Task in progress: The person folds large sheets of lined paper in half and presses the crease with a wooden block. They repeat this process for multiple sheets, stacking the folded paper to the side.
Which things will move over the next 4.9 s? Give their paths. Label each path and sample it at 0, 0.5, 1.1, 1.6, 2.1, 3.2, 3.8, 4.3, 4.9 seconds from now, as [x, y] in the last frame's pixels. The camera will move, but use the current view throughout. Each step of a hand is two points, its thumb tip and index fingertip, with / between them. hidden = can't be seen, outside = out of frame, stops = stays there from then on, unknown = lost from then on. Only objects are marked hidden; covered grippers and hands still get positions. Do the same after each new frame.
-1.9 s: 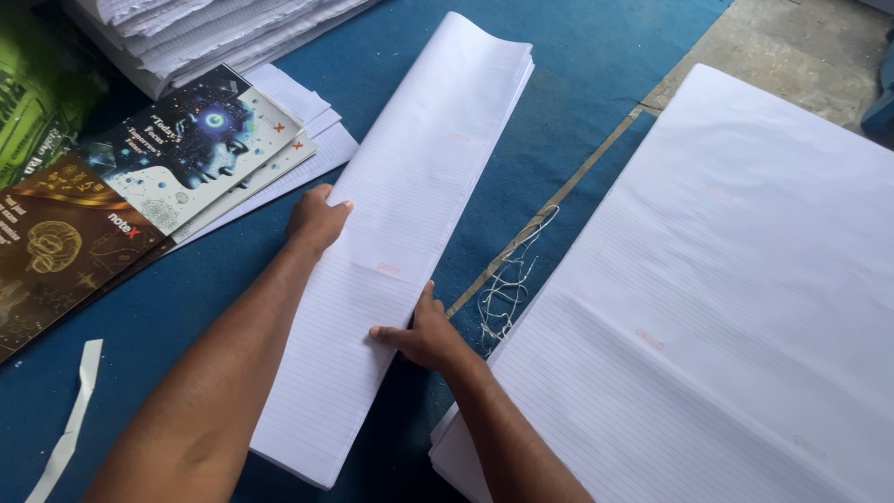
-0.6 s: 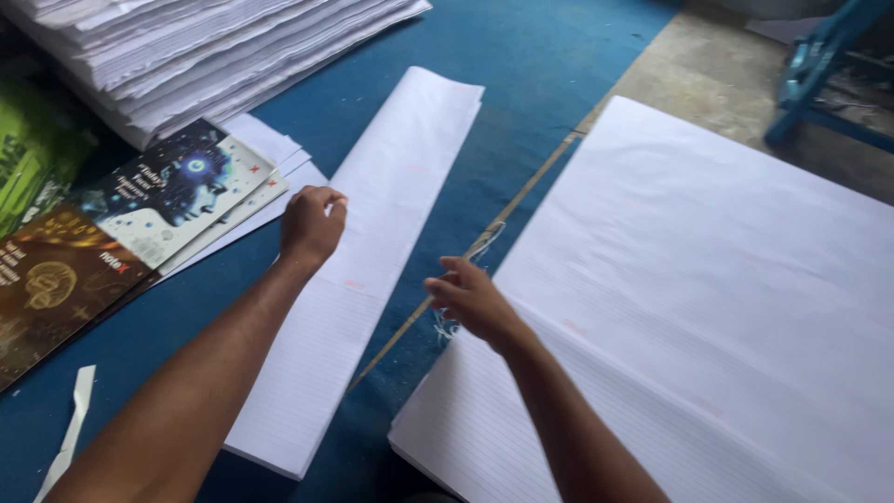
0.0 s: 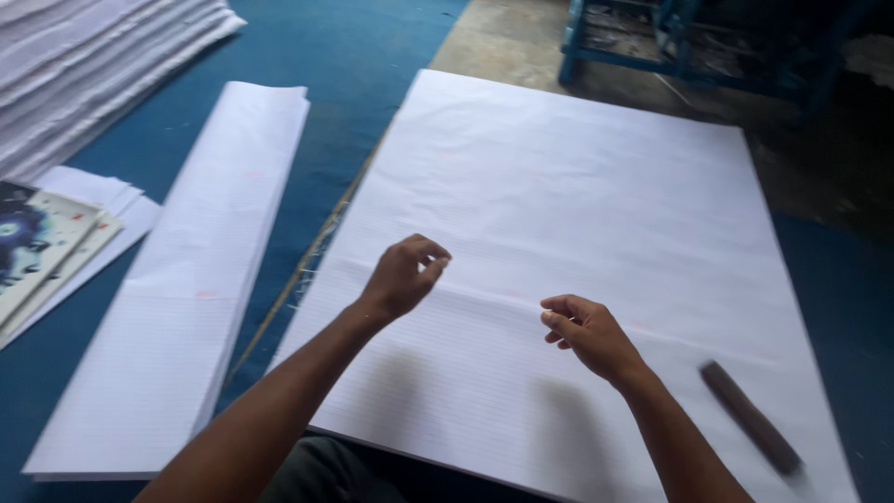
brown wooden block: [750, 418] [750, 418] [797, 427] outside [872, 499] [870, 490] stops
batch of large lined sheets: [559, 265] [559, 265] [559, 265] [559, 265] [559, 265] [520, 272] stops
left hand: [444, 262]/[445, 263] [622, 380]/[621, 378] [676, 431]/[678, 425] outside outside outside outside [893, 500]/outside [845, 431]/[817, 439]
right hand: [546, 315]/[545, 307] [738, 410]/[754, 390] [798, 443]/[797, 433] outside outside outside outside outside outside

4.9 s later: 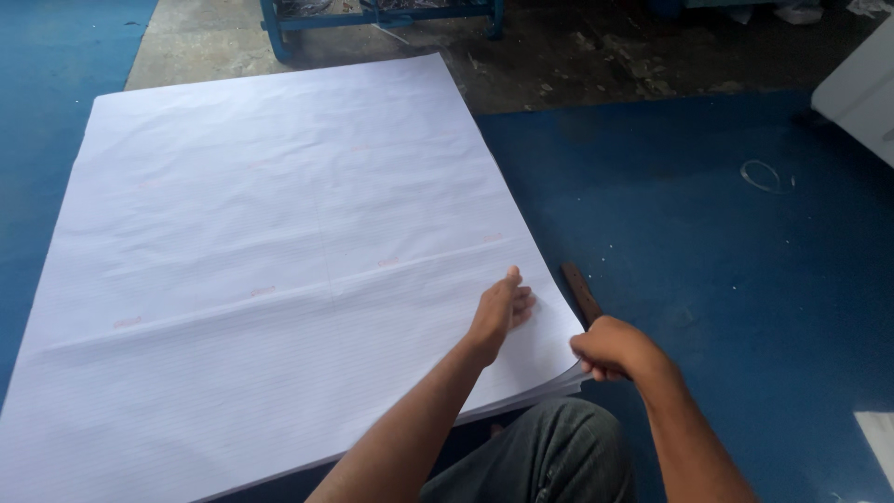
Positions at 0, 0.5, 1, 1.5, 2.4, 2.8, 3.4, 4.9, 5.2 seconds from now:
batch of large lined sheets: [291, 258] [287, 247] [270, 242] [281, 238] [285, 239] [276, 244] stops
left hand: [511, 270]/[518, 283] [473, 249]/[491, 258] [443, 220]/[464, 230] [413, 202]/[445, 208] [412, 189]/[437, 198] [481, 197]/[447, 193] [489, 202]/[452, 192] [500, 212]/[474, 197] [483, 224]/[462, 177]
right hand: [578, 348]/[586, 366] [575, 342]/[584, 362] [517, 372]/[538, 375] [549, 385]/[576, 383] [556, 387]/[577, 387] [553, 381]/[575, 384] stops

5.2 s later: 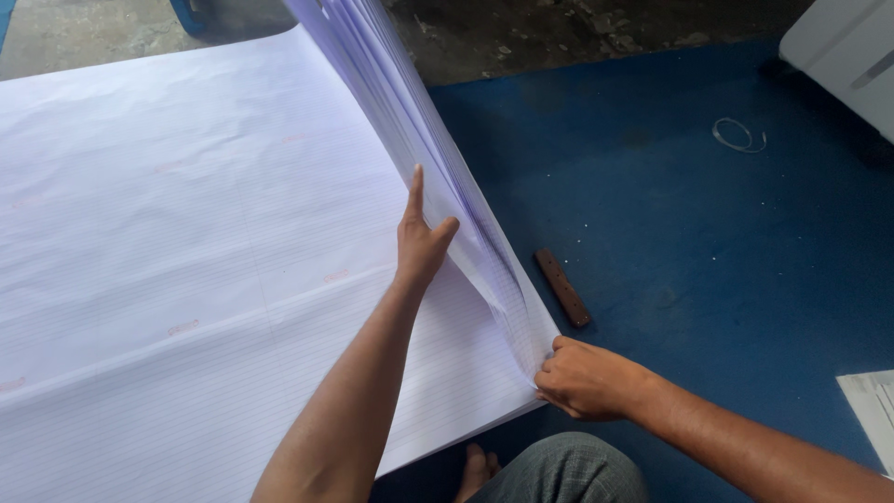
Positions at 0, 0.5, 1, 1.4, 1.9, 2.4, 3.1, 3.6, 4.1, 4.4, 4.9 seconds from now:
left hand: [449, 225]/[421, 172] [474, 212]/[445, 199] [471, 216]/[446, 198] [455, 219]/[452, 198] [481, 217]/[451, 202] [480, 219]/[451, 204] [471, 216]/[457, 204] [485, 221]/[458, 203] [486, 222]/[458, 204] [482, 223]/[457, 204] [471, 230]/[452, 196]

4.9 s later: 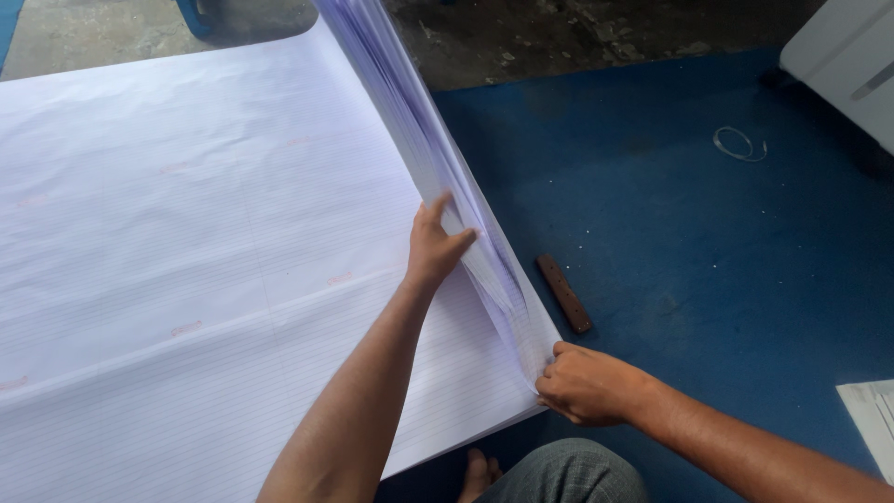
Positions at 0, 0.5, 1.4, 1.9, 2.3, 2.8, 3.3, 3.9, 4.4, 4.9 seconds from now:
batch of large lined sheets: [212, 268] [212, 268] [211, 267] [214, 265] [224, 264] [210, 278] [247, 283] [241, 286] [244, 282] [237, 275]
left hand: [474, 232]/[455, 198] [485, 221]/[468, 221] [468, 231]/[457, 242] [457, 219]/[449, 227] [438, 201]/[412, 183] [435, 237]/[446, 219] [466, 377]/[483, 378] [350, 444]/[395, 434] outside outside
right hand: [536, 404]/[558, 402] [536, 405]/[557, 403] [537, 409]/[561, 401] [515, 244]/[507, 268] [516, 238]/[506, 260] [504, 292]/[520, 271] [516, 315]/[518, 288] [517, 291]/[523, 264] [519, 314]/[518, 295] [513, 285]/[526, 277]

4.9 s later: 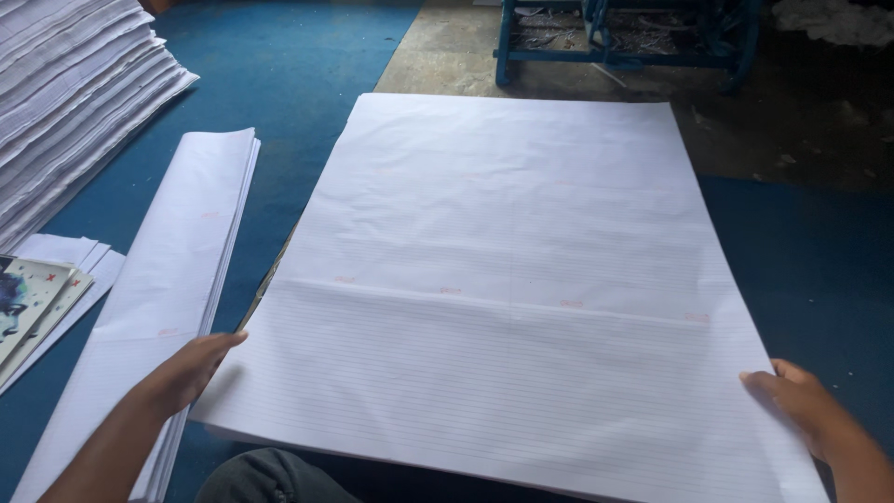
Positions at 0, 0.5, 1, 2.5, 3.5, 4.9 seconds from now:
batch of large lined sheets: [503, 272] [502, 269] [506, 265] [498, 276] [472, 212] [492, 275]
left hand: [250, 326]/[250, 344] [258, 334]/[252, 342] [289, 271]/[276, 272] [219, 382]/[211, 407] [140, 89]/[143, 113] [232, 395]/[227, 410]
right hand: [747, 379]/[760, 379] [737, 377]/[748, 381] [732, 317]/[745, 317] [804, 445]/[810, 469] [893, 256]/[876, 277] [764, 495]/[765, 488]

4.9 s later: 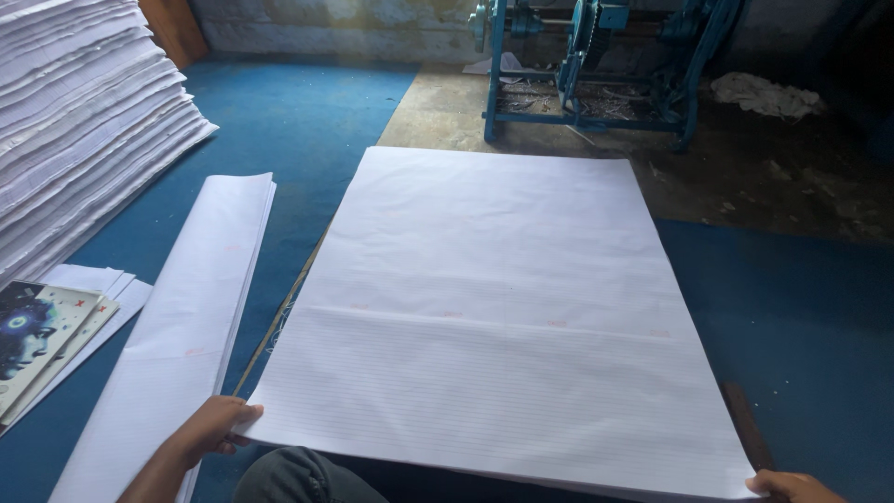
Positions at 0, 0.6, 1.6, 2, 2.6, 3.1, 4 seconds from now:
left hand: [260, 408]/[254, 422] [281, 351]/[274, 341] [285, 351]/[276, 324] [290, 335]/[283, 318] [289, 332]/[284, 320] [306, 322]/[302, 314] [348, 321]/[338, 307]
right hand: [732, 482]/[733, 478] [722, 399]/[739, 396] [726, 392]/[740, 382] [708, 378]/[724, 370] [712, 364]/[723, 362] [730, 329]/[735, 338] [562, 262]/[567, 270]

